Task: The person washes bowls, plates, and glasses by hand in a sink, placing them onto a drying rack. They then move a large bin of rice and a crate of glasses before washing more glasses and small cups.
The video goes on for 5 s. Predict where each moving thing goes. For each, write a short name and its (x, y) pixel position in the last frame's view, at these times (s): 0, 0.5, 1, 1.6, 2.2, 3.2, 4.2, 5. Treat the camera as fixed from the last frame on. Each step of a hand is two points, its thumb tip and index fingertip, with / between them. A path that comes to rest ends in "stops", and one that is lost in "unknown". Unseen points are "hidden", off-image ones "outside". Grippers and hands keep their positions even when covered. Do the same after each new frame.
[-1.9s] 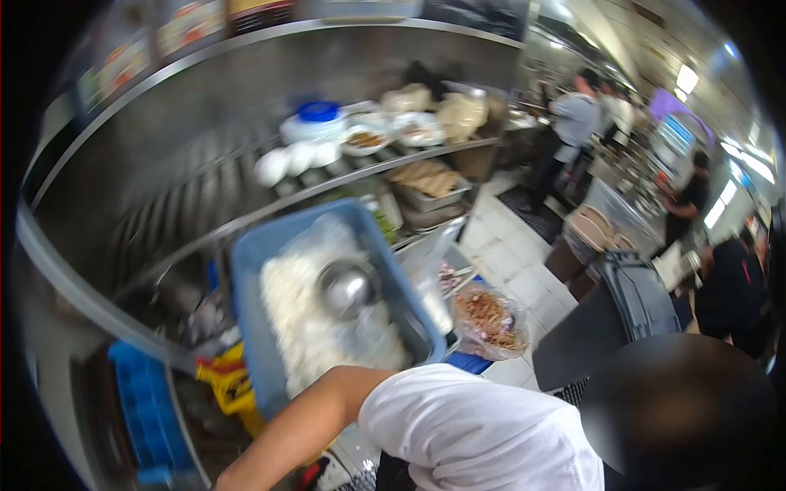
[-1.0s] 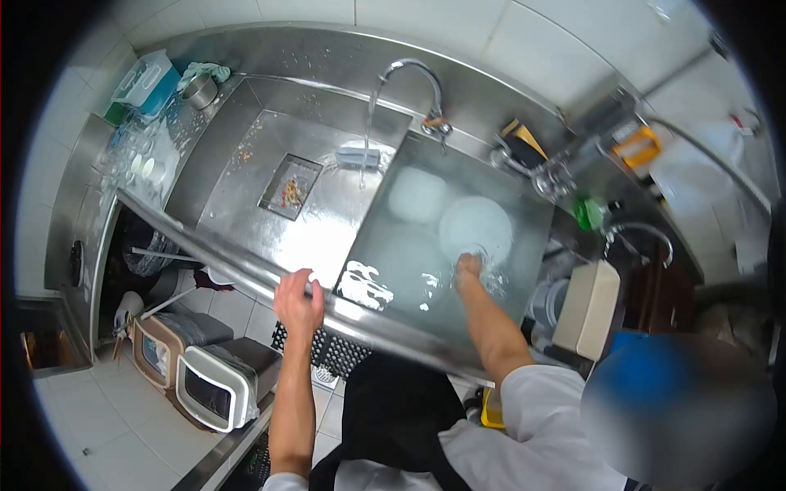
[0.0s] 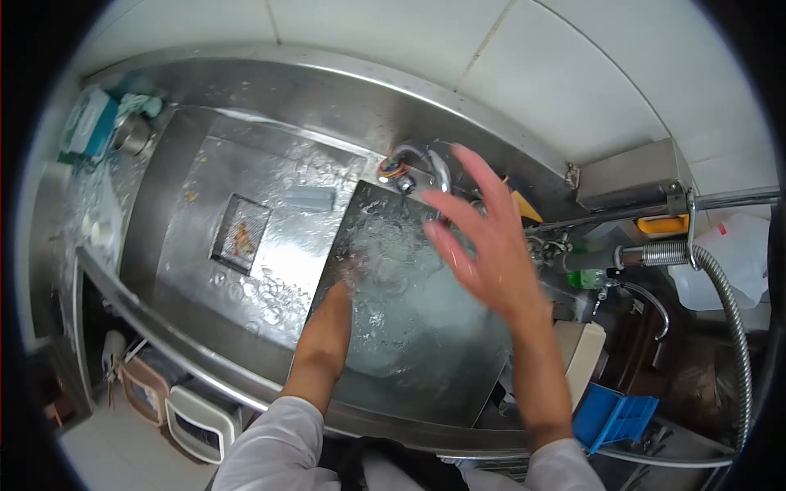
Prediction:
white square bowl: hidden hidden (417, 285) (463, 341) (559, 451) (647, 484) (677, 434) (677, 434)
white square bowl: hidden hidden (414, 290) (459, 338) (450, 334) (567, 381) (607, 473) (605, 487)
white square bowl: hidden hidden (413, 296) (458, 347) (447, 340) (570, 392) (606, 486) (607, 490)
white square bowl: hidden hidden (410, 301) (453, 343) (438, 334) (569, 392) (601, 490) (607, 490)
left hand: (373, 259)/(359, 240) (371, 259)/(366, 240) (394, 287)/(389, 267) (442, 333)/(454, 336) (452, 345)/(468, 343) (584, 392)/(584, 368) (613, 484)/(608, 478) (615, 490)/(615, 478)
right hand: (437, 232)/(444, 212) (441, 359)/(444, 352) (438, 312)/(455, 304) (475, 403)/(483, 397) (548, 487)/(547, 471) outside/(642, 487) (661, 463)/(665, 460) outside

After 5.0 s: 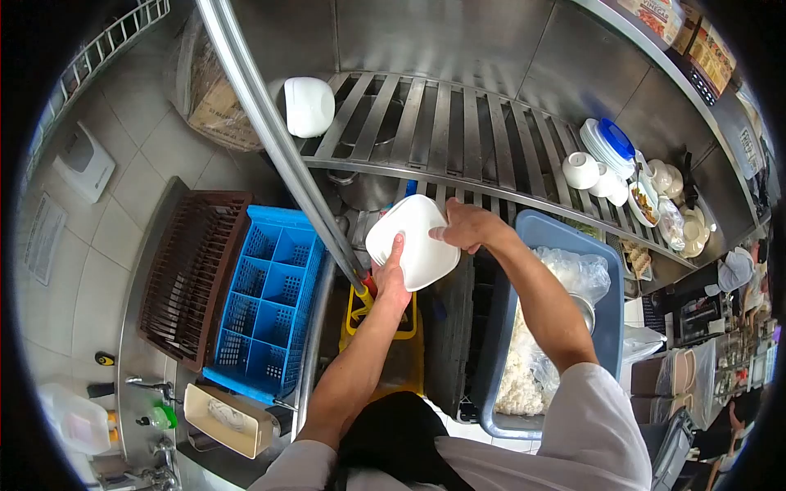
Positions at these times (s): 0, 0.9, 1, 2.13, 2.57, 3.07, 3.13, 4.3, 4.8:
white square bowl: (413, 242) (364, 108) (349, 102) (336, 108) stops
white square bowl: (409, 247) (399, 266) (395, 270) (421, 269) (418, 251) (379, 94) (378, 103) (366, 111) (366, 111)
white square bowl: (407, 250) (403, 278) (399, 283) (401, 249) (379, 260) (400, 277) (403, 277) hidden hidden
left hand: (402, 234)/(388, 233) (389, 284)/(386, 271) (386, 290)/(383, 277) (376, 242)/(388, 247) (355, 245)/(367, 246) (376, 282)/(372, 272) (377, 281)/(374, 271) (196, 487)/(192, 479) outside
right hand: (437, 225)/(454, 213) (371, 102)/(387, 98) (350, 99)/(362, 76) (440, 251)/(449, 239) (439, 242)/(444, 236) (364, 100)/(370, 67) (360, 104)/(367, 70) (403, 121)/(394, 105) (321, 384)/(333, 351)

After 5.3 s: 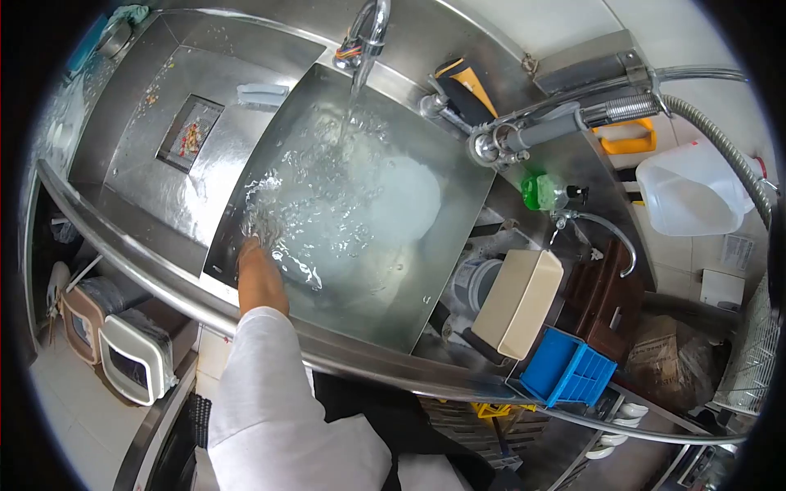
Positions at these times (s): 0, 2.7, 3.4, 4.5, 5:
white shallow dish: hidden (613, 427) (628, 463) (632, 449) (637, 442)

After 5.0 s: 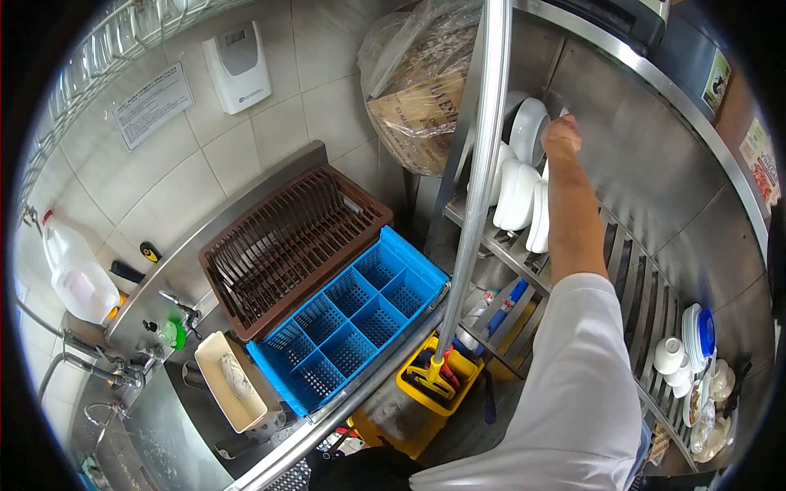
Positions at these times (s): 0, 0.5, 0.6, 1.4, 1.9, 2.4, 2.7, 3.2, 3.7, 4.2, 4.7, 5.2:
white shallow dish: (569, 156) (552, 147) (548, 146) stops
white round plate: hidden hidden hidden hidden (206, 433) (206, 433) (206, 433) (190, 432) (162, 456) (182, 458) (185, 461) (167, 425)
white round plate: hidden hidden hidden hidden hidden hidden hidden hidden (154, 457) (175, 462) (173, 464) (187, 463)
white round plate: hidden hidden hidden hidden hidden hidden hidden hidden (153, 457) (176, 464) (172, 465) (188, 465)

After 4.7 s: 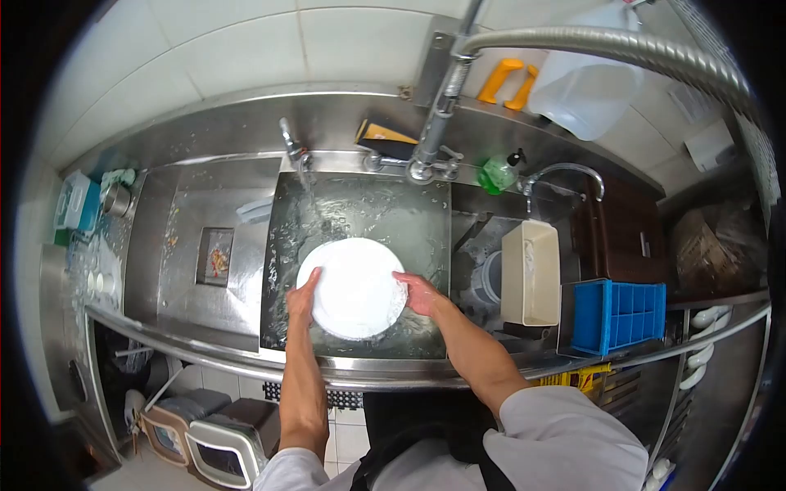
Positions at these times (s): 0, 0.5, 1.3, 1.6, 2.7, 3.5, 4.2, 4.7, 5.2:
white round plate: (356, 288) (475, 267) (671, 231) (671, 224) (662, 236) stops
white round plate: (349, 286) (358, 292) (624, 279) (665, 245) (667, 275) (676, 267) (486, 295) (336, 290) (347, 276)
white round plate: (345, 286) (355, 295) (624, 280) (664, 246) (655, 284) (650, 271) (487, 310) (336, 308) (347, 285)
left hand: (319, 267)/(311, 283) (337, 286)/(332, 284) (642, 289)/(622, 277) (675, 242)/(659, 227) (660, 266)/(644, 261) (659, 260)/(642, 255) (452, 310)/(451, 293) (318, 312)/(315, 298) (329, 296)/(317, 288)
right hand: (393, 270)/(383, 273) (523, 280)/(521, 272) (693, 238)/(693, 239) (692, 233)/(695, 232) (688, 288)/(680, 279) (695, 272)/(687, 267) (523, 292)/(518, 279) (360, 300)/(359, 297) (373, 292)/(376, 282)

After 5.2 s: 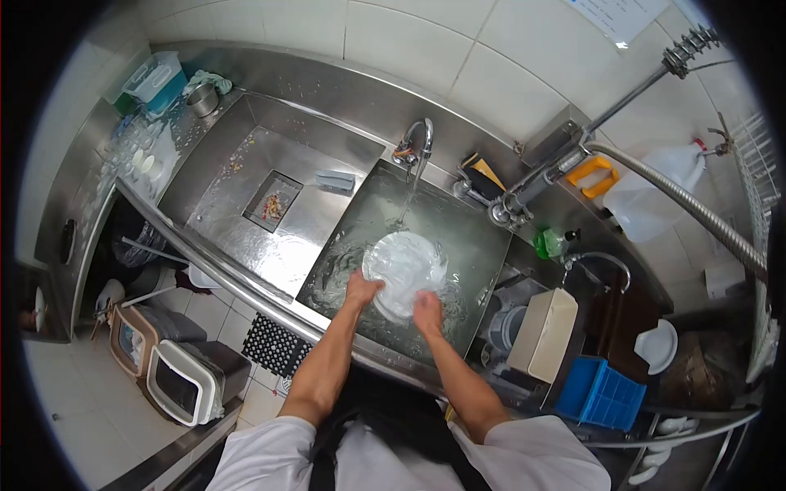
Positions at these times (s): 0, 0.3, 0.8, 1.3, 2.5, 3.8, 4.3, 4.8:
white round plate: (404, 273) (387, 280) (385, 273) (380, 277) (382, 284) (654, 412) (681, 353) (681, 339)
white round plate: (400, 280) (378, 275) (362, 274) (373, 274) (367, 277) (556, 292) (564, 349) (613, 341)
left hand: (382, 282)/(371, 271) (382, 285)/(370, 266) (358, 267)/(354, 258) (360, 260)/(366, 271) (360, 259)/(350, 265) (528, 277)/(562, 282) (556, 336)/(572, 337) (613, 328)/(619, 326)
right hand: (420, 296)/(424, 288) (401, 260)/(401, 255) (412, 274)/(420, 271) (411, 283)/(424, 279) (414, 268)/(428, 271) (651, 429)/(647, 429) (688, 355)/(689, 358) (692, 343)/(691, 346)

